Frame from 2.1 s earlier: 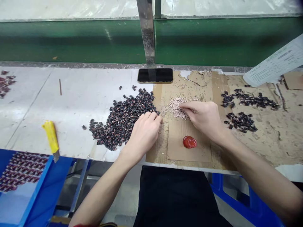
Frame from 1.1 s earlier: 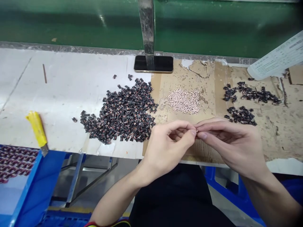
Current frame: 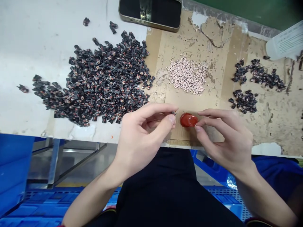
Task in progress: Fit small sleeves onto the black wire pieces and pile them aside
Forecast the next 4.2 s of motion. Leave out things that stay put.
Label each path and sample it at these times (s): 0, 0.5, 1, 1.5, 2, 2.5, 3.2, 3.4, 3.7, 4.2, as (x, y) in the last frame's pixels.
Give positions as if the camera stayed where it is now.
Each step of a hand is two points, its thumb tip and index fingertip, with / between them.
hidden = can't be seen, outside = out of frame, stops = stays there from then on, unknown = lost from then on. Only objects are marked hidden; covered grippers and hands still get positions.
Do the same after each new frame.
black wire piece: (174, 113) (202, 128) (206, 131) (205, 126) (215, 128) (236, 95) hidden hidden hidden hidden
small pale sleeve: (195, 125) (214, 130) (209, 131) (208, 127) (219, 128) hidden hidden hidden hidden hidden
black wire piece: hidden hidden hidden hidden hidden hidden (144, 79) (152, 87) (194, 92) hidden
small pale sleeve: hidden hidden hidden hidden hidden hidden hidden hidden (223, 92) (226, 110)
left hand: (173, 117)/(179, 112) (196, 134)/(207, 122) (197, 135)/(215, 130) (207, 133)/(204, 124) (221, 127)/(210, 111) (130, 79)/(133, 76) (143, 83)/(145, 71) (155, 90)/(154, 82) (195, 99)/(204, 83) (217, 117)/(230, 115)
right hand: (198, 128)/(197, 127) (214, 130)/(216, 132) (207, 133)/(210, 133) (204, 133)/(214, 129) (208, 130)/(237, 114) (239, 98)/(241, 95) (191, 77)/(183, 80) (202, 74)/(197, 71) (222, 94)/(223, 87) (217, 120)/(235, 102)

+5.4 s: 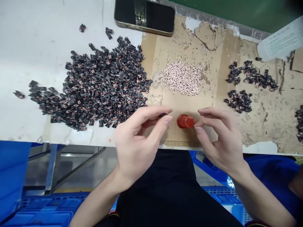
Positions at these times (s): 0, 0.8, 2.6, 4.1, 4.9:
black wire piece: (169, 114) (205, 134) hidden hidden hidden
small pale sleeve: (195, 126) (215, 135) hidden hidden hidden
black wire piece: hidden hidden hidden (215, 115) (209, 133)
small pale sleeve: hidden hidden hidden (217, 113) (211, 131)
left hand: (169, 118)/(172, 111) (208, 133)/(205, 126) (117, 88)/(122, 86) (231, 119)/(214, 118) (221, 147)/(212, 135)
right hand: (198, 128)/(197, 127) (213, 134)/(215, 136) (215, 97)/(213, 90) (212, 117)/(221, 112) (210, 131)/(217, 130)

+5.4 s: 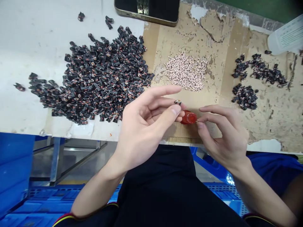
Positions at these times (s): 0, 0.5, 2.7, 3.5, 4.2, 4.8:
black wire piece: (178, 103) (197, 118) hidden hidden hidden hidden
small pale sleeve: (196, 122) (215, 122) hidden hidden hidden hidden
black wire piece: hidden hidden hidden (149, 80) (224, 101) hidden
small pale sleeve: hidden hidden hidden (203, 67) (228, 101) (217, 122)
left hand: (179, 107)/(184, 94) (197, 118)/(200, 112) (125, 79)/(131, 79) (150, 86)/(162, 69) (217, 108)/(224, 107) (194, 116)/(204, 114)
right hand: (200, 123)/(199, 122) (212, 124)/(215, 124) (211, 88)/(212, 82) (203, 72)/(199, 70) (227, 103)/(230, 98) (215, 123)/(216, 122)

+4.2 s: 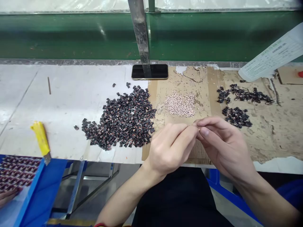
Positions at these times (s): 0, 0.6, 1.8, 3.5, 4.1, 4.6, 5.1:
black wire piece: (197, 128) hidden (193, 147) hidden hidden hidden hidden
small pale sleeve: (199, 128) (203, 142) (200, 147) hidden hidden hidden hidden
black wire piece: hidden hidden hidden hidden (136, 115) (169, 116) hidden
small pale sleeve: hidden hidden hidden hidden hidden (192, 105) (197, 122)
left hand: (194, 133)/(197, 132) (183, 139)/(188, 137) (193, 149)/(191, 145) (128, 113)/(131, 112) (135, 113)/(133, 112) (172, 118)/(173, 109) (192, 126)/(198, 124)
right hand: (199, 129)/(200, 126) (203, 143)/(202, 142) (200, 148)/(199, 149) (207, 112)/(207, 110) (180, 107)/(175, 108) (191, 108)/(194, 102) (198, 126)/(203, 120)

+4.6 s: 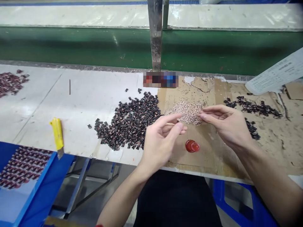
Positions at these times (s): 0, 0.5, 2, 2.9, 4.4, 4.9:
black wire piece: (179, 122) hidden (177, 134) (200, 150) (213, 140) hidden
small pale sleeve: (199, 113) (206, 130) (197, 150) (203, 150) hidden hidden
left hand: (182, 124)/(183, 116) (200, 133)/(206, 131) (177, 138)/(183, 130) (199, 152)/(202, 145) (177, 134)/(174, 122) (137, 117)/(140, 118)
right hand: (198, 116)/(202, 111) (207, 133)/(211, 128) (203, 151)/(200, 150) (204, 150)/(204, 152) (206, 148)/(207, 141) (217, 126)/(214, 121)

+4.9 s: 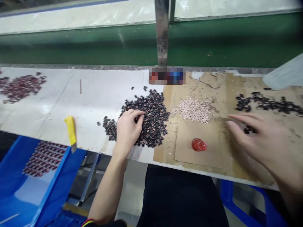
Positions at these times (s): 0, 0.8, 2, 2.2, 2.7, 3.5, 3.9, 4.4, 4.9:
black wire piece: hidden (166, 117) (214, 142) (201, 139) (176, 133) (208, 151) (209, 152) hidden hidden
small pale sleeve: hidden hidden (216, 140) (218, 146) (205, 149) (212, 151) (212, 153) hidden hidden
left hand: (144, 115)/(147, 116) (167, 120)/(167, 114) (212, 143)/(217, 144) (195, 141)/(204, 139) (176, 136)/(178, 132) (207, 154)/(211, 147) (206, 155)/(210, 150) (193, 142)/(195, 130) (136, 121)/(139, 120)
right hand: (229, 124)/(226, 119) (202, 110)/(196, 110) (215, 142)/(215, 140) (219, 148)/(218, 146) (211, 151)/(208, 150) (213, 153)/(213, 154) (209, 155)/(211, 153) unknown

